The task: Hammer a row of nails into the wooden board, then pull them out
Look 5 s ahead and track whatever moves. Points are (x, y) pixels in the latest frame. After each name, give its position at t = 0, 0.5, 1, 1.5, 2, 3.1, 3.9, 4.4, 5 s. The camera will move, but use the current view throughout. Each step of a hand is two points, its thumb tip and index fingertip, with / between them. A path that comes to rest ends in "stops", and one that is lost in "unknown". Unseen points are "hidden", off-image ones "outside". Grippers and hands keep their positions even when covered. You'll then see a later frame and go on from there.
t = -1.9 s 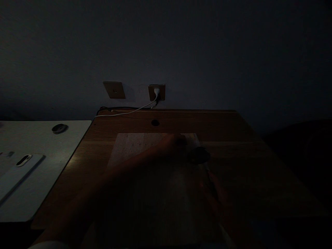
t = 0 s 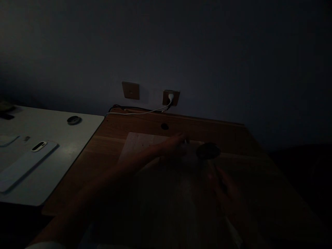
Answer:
hammer with black head and pale handle: (217, 174) (210, 182) (212, 183) (213, 183) (211, 178) (202, 168) (206, 185) (207, 186) (198, 167)
left hand: (183, 153)/(188, 144) (170, 166)/(172, 165) (177, 151)/(184, 151) (181, 149)/(185, 149) (182, 151)/(185, 152) (180, 150)/(187, 141) (174, 148)/(175, 150) (175, 149)/(178, 150) (175, 150)/(180, 142)
right hand: (209, 172)/(208, 166) (205, 182)/(205, 175) (205, 181)/(204, 176) (206, 180)/(205, 175) (205, 177)/(203, 174) (196, 166)/(195, 159) (202, 185)/(201, 177) (201, 186)/(200, 179) (192, 166)/(190, 160)

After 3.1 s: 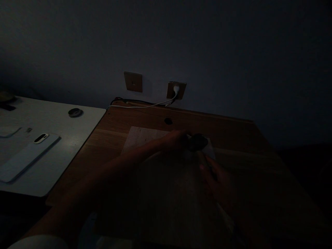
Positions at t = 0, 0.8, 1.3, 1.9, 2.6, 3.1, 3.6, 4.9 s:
hammer with black head and pale handle: (208, 166) (211, 183) (212, 185) (204, 165) (206, 171) (209, 181) (208, 182) (194, 162)
left hand: (185, 146)/(192, 138) (178, 144)/(180, 146) (179, 145)/(182, 147) (179, 146)/(185, 138) (178, 148)/(179, 144) (181, 164)/(185, 164) (170, 144)/(174, 144) (172, 146)/(176, 136)
right hand: (202, 164)/(201, 156) (208, 183)/(206, 175) (206, 184)/(205, 176) (198, 163)/(195, 157) (199, 170)/(199, 162) (204, 180)/(201, 171) (204, 181)/(202, 172) (185, 159)/(183, 151)

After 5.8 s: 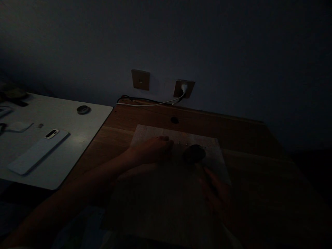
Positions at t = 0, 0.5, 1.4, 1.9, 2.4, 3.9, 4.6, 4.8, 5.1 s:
hammer with black head and pale handle: (206, 178) (205, 178) (205, 179) (197, 158) (194, 159) (208, 181) (207, 181) (202, 171) (188, 156)
left hand: (168, 152)/(168, 152) (169, 153)/(172, 154) (169, 142)/(171, 144) (168, 142)/(176, 132) (169, 144)/(175, 132) (163, 140)/(168, 140) (165, 141)/(168, 143) (163, 140)/(169, 138) (163, 140)/(169, 132)
right hand: (200, 176)/(198, 167) (196, 176)/(198, 169) (195, 172)/(196, 169) (186, 152)/(183, 152) (183, 152)/(180, 151) (196, 175)/(197, 177) (197, 174)/(197, 179) (190, 165)/(190, 170) (177, 149)/(178, 154)

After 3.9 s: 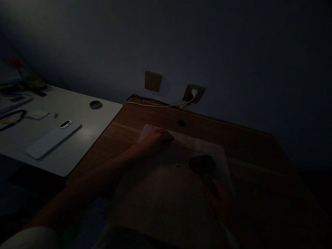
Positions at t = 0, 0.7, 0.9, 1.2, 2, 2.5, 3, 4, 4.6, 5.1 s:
hammer with black head and pale handle: (211, 187) (211, 186) (206, 177) (194, 159) (190, 159) (190, 159) (209, 187) (209, 189) (197, 163) (184, 154)
left hand: (170, 142)/(174, 141) (171, 142)/(173, 145) (170, 141)/(175, 140) (169, 141)/(176, 134) (169, 142)/(176, 132) (169, 143)/(175, 134) (168, 166)/(168, 160) (164, 140)/(163, 144) (162, 140)/(169, 133) (164, 141)/(169, 134)
right hand: (200, 180)/(200, 182) (201, 179)/(200, 184) (195, 169)/(194, 174) (183, 152)/(184, 157) (179, 152)/(179, 156) (180, 153)/(180, 158) (199, 181)/(198, 186) (199, 182)/(196, 181) (186, 155)/(185, 162) (173, 148)/(173, 152)

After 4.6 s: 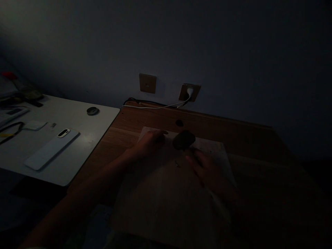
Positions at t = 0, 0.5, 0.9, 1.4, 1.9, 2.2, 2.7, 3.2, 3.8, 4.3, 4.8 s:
hammer with black head and pale handle: (198, 163) (184, 155) (201, 169) (210, 183) (210, 184) (210, 183) (182, 154) (177, 152) (213, 199) (202, 195) (197, 182)
left hand: (162, 141)/(168, 134) (164, 142)/(168, 135) (167, 151)/(166, 151) (180, 176)/(179, 176) (156, 141)/(159, 140) (156, 141)/(158, 141) (156, 140)/(160, 133) (157, 140)/(160, 129) (158, 142)/(160, 127) (158, 142)/(159, 127) (131, 164)/(139, 154)
right hand: (186, 156)/(186, 162) (172, 149)/(173, 153) (190, 165)/(190, 171) (200, 179)/(198, 180) (199, 180)/(199, 185) (199, 178)/(198, 184) (170, 150)/(173, 155) (167, 148)/(169, 153) (213, 177)/(206, 185) (200, 213)/(193, 195) (224, 222)/(222, 209)

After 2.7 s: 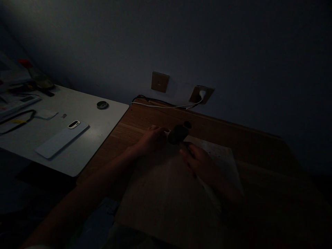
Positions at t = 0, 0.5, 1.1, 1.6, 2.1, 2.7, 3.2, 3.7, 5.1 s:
hammer with black head and pale handle: (192, 156) (187, 153) (223, 204) (210, 198) (205, 185) stops
light wooden board: (184, 182) (184, 182) (184, 182) (184, 182) (182, 183) (231, 191) (292, 213) (293, 214) (183, 178)
small metal nail: (219, 157) (219, 157) (219, 157) (219, 157) (219, 157) hidden hidden hidden (227, 155)
left hand: (164, 140)/(169, 133) (165, 140)/(169, 129) (166, 142)/(169, 127) (166, 141)/(168, 126) (139, 161)/(147, 151) (196, 197)/(201, 174) (240, 204)/(240, 196) outside/(262, 226) (162, 141)/(165, 137)
right hand: (180, 150)/(183, 156) (176, 148)/(178, 153) (223, 182)/(214, 189) (206, 216)/(199, 198) (230, 228)/(228, 215) (293, 230)/(281, 218) unknown

